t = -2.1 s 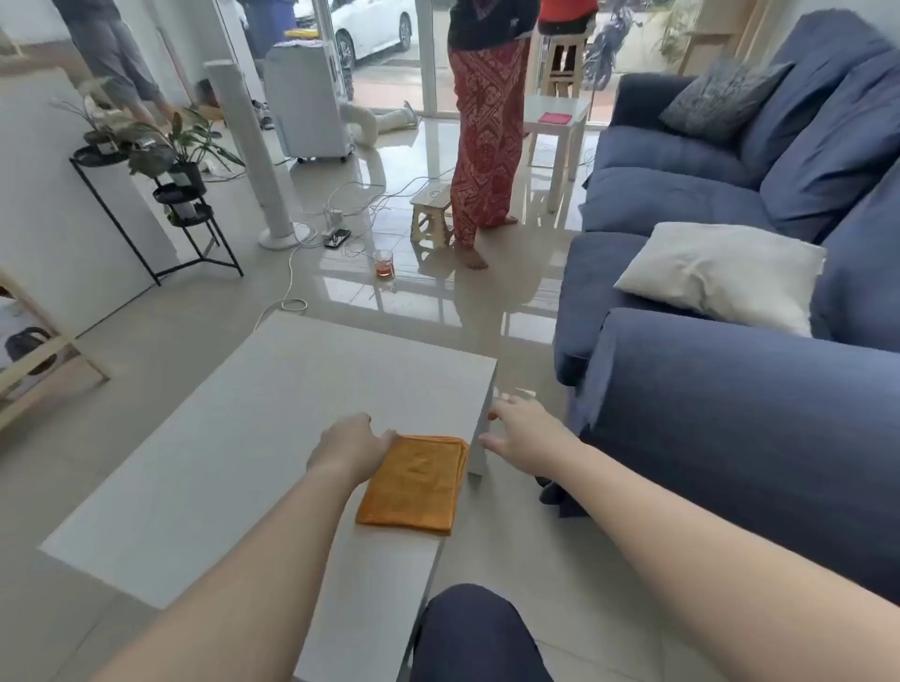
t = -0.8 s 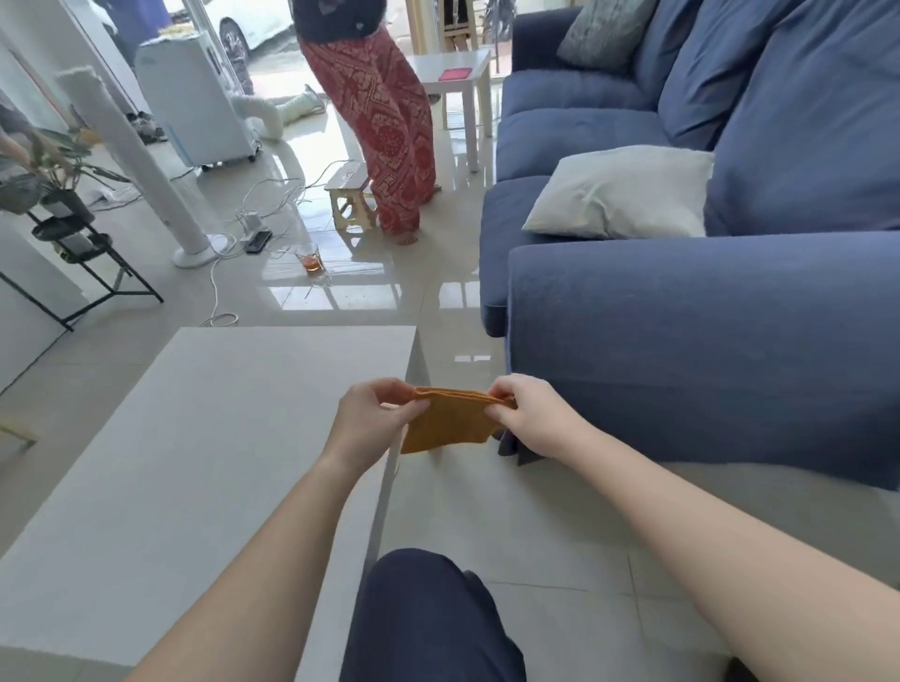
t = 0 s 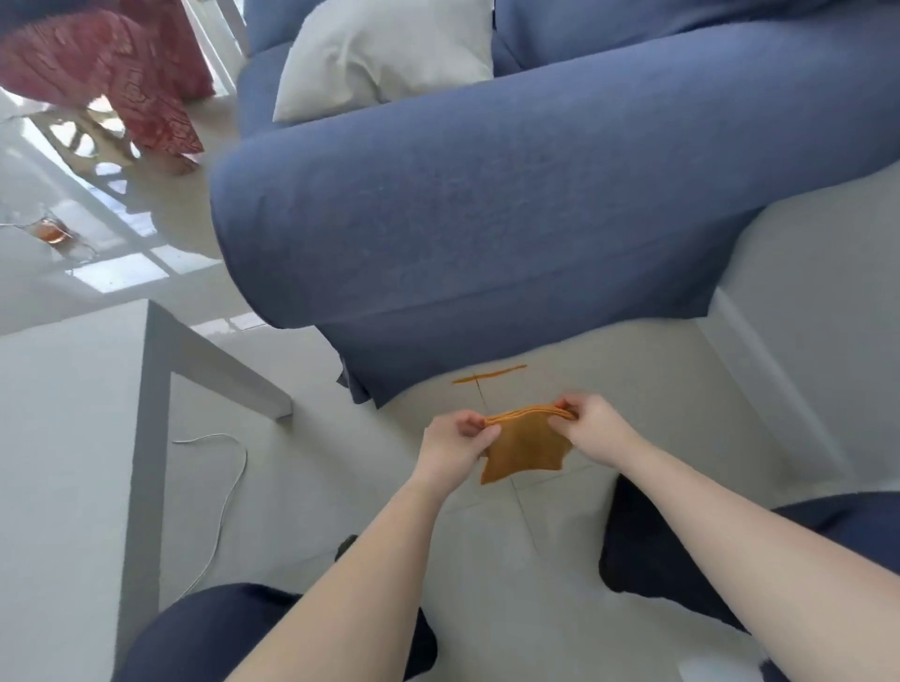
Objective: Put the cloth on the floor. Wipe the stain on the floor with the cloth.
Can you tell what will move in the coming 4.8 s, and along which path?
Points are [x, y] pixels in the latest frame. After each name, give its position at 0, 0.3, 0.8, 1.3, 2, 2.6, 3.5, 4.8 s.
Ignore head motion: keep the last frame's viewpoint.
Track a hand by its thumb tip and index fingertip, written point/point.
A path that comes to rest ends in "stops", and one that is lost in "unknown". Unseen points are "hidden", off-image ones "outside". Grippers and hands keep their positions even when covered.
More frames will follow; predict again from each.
folded orange cloth: [526, 442] [547, 457] [542, 436] [544, 436] [560, 373] [554, 371] [542, 372] [521, 377]
left hand: [498, 425]/[493, 428] [518, 439]/[513, 442] [516, 412]/[512, 415] [460, 467]/[416, 424] [459, 472]/[403, 420] stops
right hand: [551, 422]/[548, 423] [565, 433]/[562, 436] [559, 413]/[558, 409] [516, 444]/[517, 413] [531, 381]/[537, 353] [524, 378]/[528, 350] [505, 379]/[514, 355] [479, 378]/[494, 359]

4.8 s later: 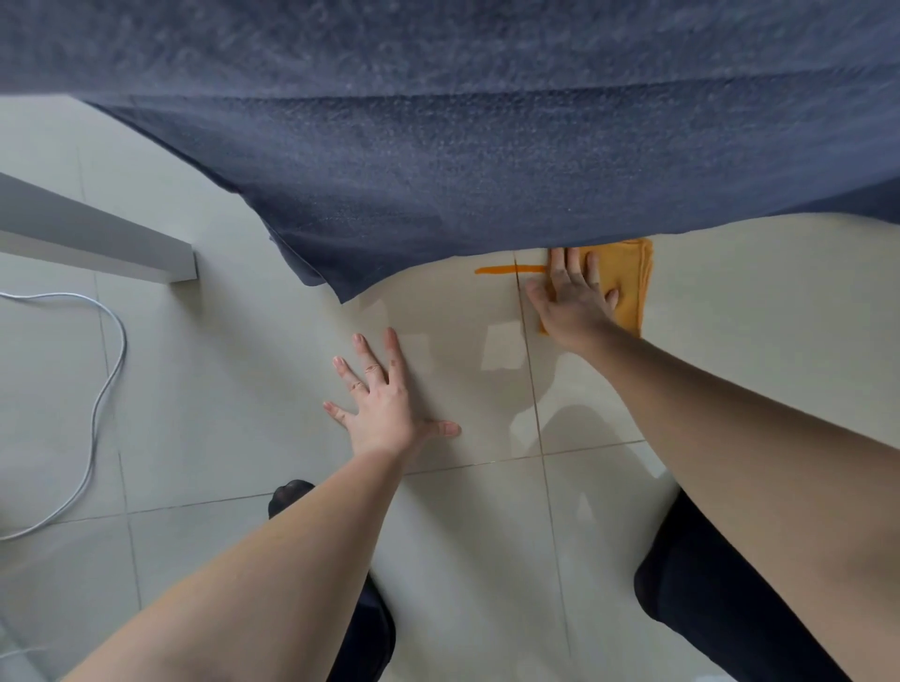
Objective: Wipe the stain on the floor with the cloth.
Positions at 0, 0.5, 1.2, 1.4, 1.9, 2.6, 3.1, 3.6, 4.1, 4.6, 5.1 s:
folded orange cloth: [599, 287] [584, 292] [592, 293] [563, 292] [558, 302] [590, 287] [507, 300] [578, 281] [623, 336] [469, 305] [509, 276]
left hand: [465, 429]/[384, 331] [464, 428]/[383, 330] [460, 422]/[379, 331] [454, 431]/[369, 336] [456, 431]/[368, 337] [455, 431]/[369, 337] [456, 430]/[368, 336] [454, 431]/[368, 337] [454, 431]/[366, 337] [425, 438]/[346, 346] [424, 453]/[334, 362]
right hand: [528, 278]/[556, 243] [520, 299]/[541, 262] [533, 291]/[554, 255] [502, 298]/[521, 261] [499, 326]/[518, 283] [528, 274]/[550, 244] [458, 340]/[457, 303] [501, 257]/[522, 237] [571, 348]/[583, 308] [405, 338]/[412, 297] [450, 291]/[447, 258]

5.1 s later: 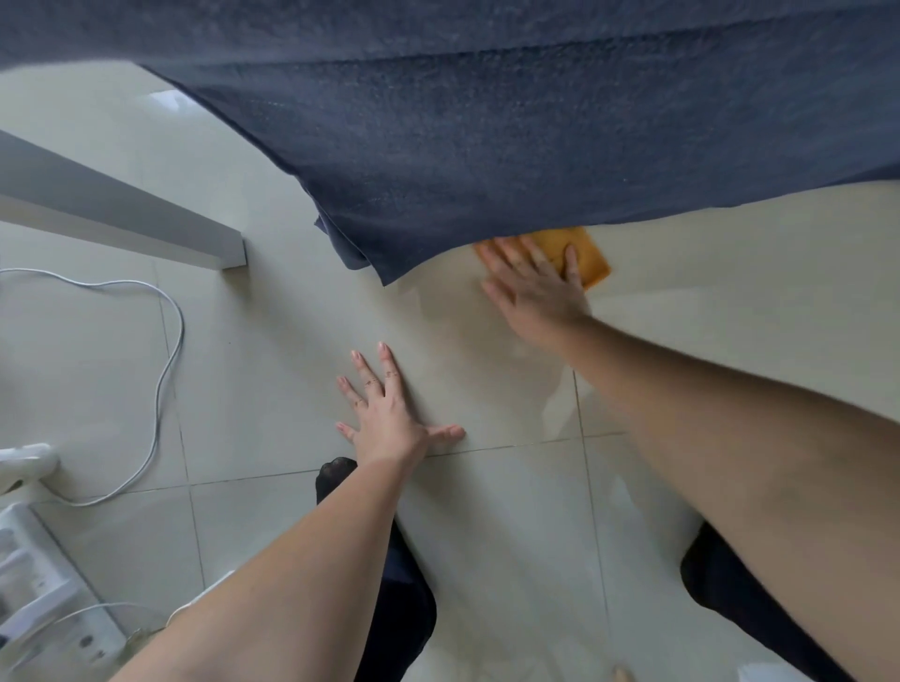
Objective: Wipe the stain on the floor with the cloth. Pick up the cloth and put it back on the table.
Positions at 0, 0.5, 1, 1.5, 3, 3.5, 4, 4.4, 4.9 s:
folded orange cloth: [551, 257] [660, 353] [656, 293] [509, 350] [615, 393] [627, 396] [602, 403] [586, 372] [716, 571]
left hand: [465, 434]/[377, 345] [464, 433]/[377, 345] [464, 432]/[377, 344] [464, 433]/[376, 344] [534, 379]/[515, 359] [570, 377]/[568, 362] [544, 392]/[555, 388] [541, 389]/[553, 386] [563, 560]/[545, 605]
right hand: [491, 273]/[487, 241] [596, 353]/[611, 316] [595, 286]/[613, 252] [469, 406]/[453, 372] [641, 345]/[623, 315] [625, 355]/[599, 331] [587, 381]/[577, 366] [614, 369]/[615, 369] [889, 524]/outside

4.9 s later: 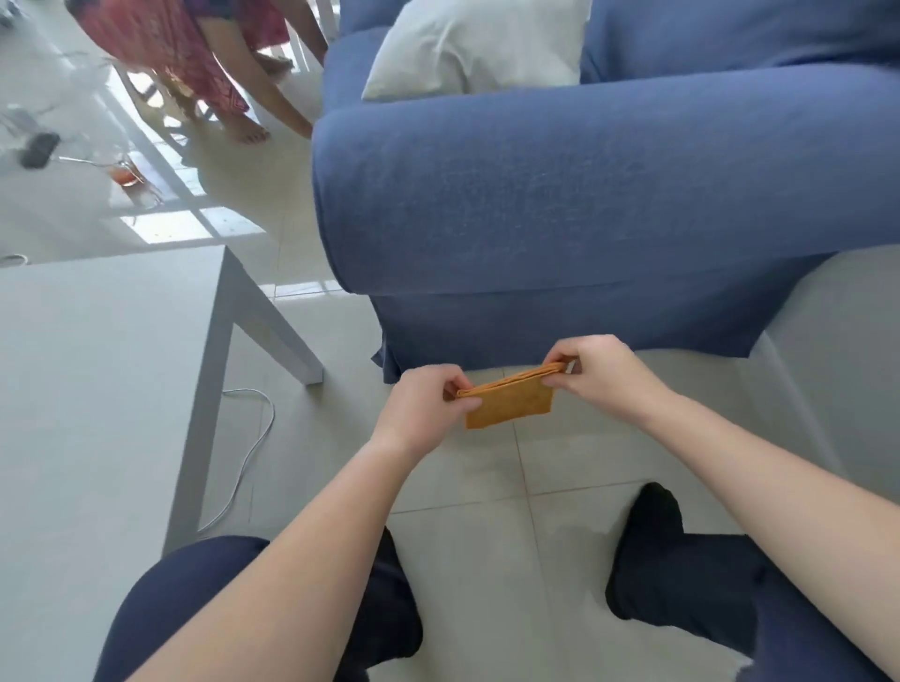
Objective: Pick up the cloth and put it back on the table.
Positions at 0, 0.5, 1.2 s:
folded orange cloth: [510, 395] [359, 420] [92, 440]
left hand: [476, 398]/[470, 402] [305, 409]/[297, 410] [10, 479]/[7, 482]
right hand: [546, 383]/[548, 379] [414, 364]/[410, 365] [80, 369]/[65, 371]

